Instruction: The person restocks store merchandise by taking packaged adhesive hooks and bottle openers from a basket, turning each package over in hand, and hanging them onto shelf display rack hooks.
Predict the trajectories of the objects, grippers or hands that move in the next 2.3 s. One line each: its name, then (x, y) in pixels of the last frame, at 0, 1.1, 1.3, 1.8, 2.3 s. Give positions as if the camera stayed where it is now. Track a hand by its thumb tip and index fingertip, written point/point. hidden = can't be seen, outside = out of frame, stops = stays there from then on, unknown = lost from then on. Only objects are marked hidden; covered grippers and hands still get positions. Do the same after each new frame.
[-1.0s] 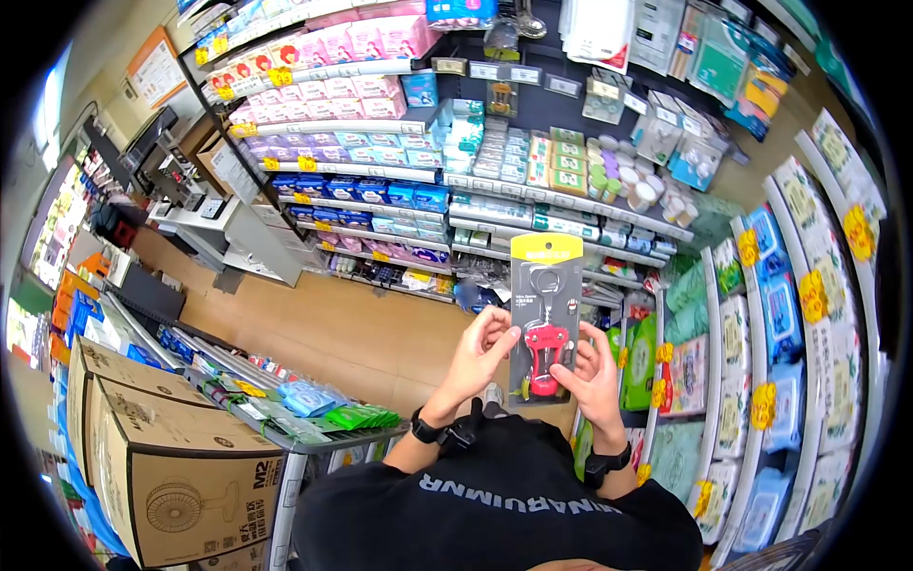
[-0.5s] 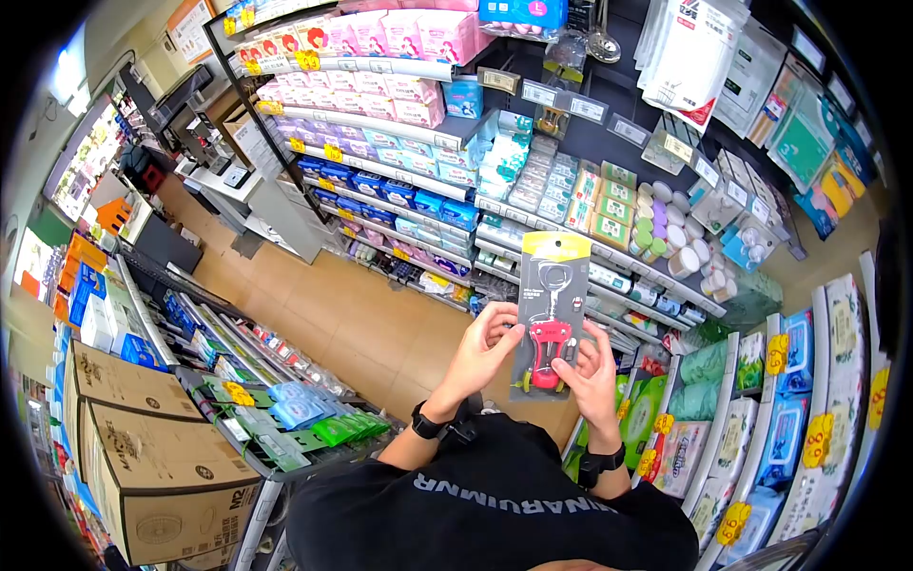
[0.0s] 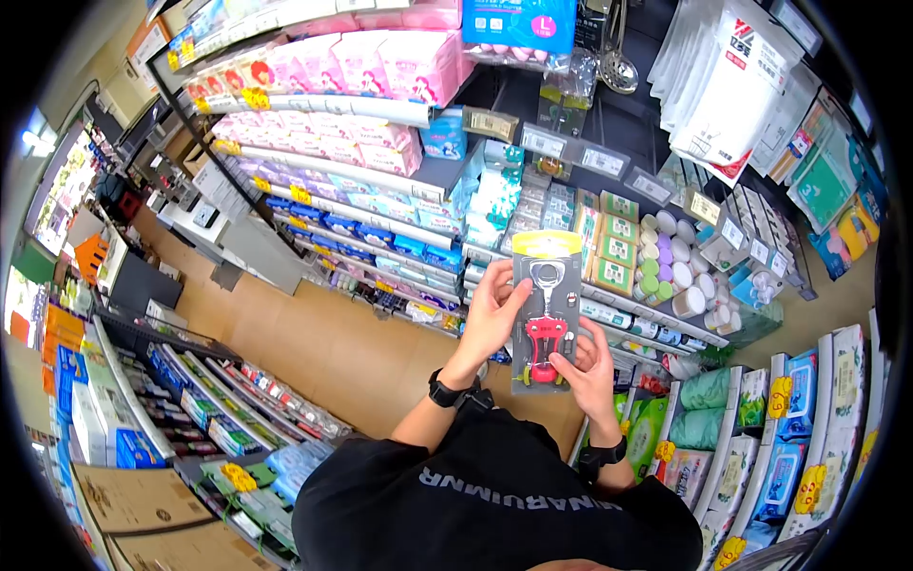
packaged red corkscrew bottle opener: (545, 313) (545, 214) (549, 208) (548, 202) (547, 197)
left hand: (530, 284)/(524, 266) (550, 166)/(546, 159) (552, 167)/(546, 157) (550, 163)/(542, 155) (550, 160)/(543, 140)
right hand: (553, 357)/(576, 317) (543, 251)/(564, 230) (544, 246)/(565, 225) (545, 240)/(568, 219) (543, 238)/(567, 215)

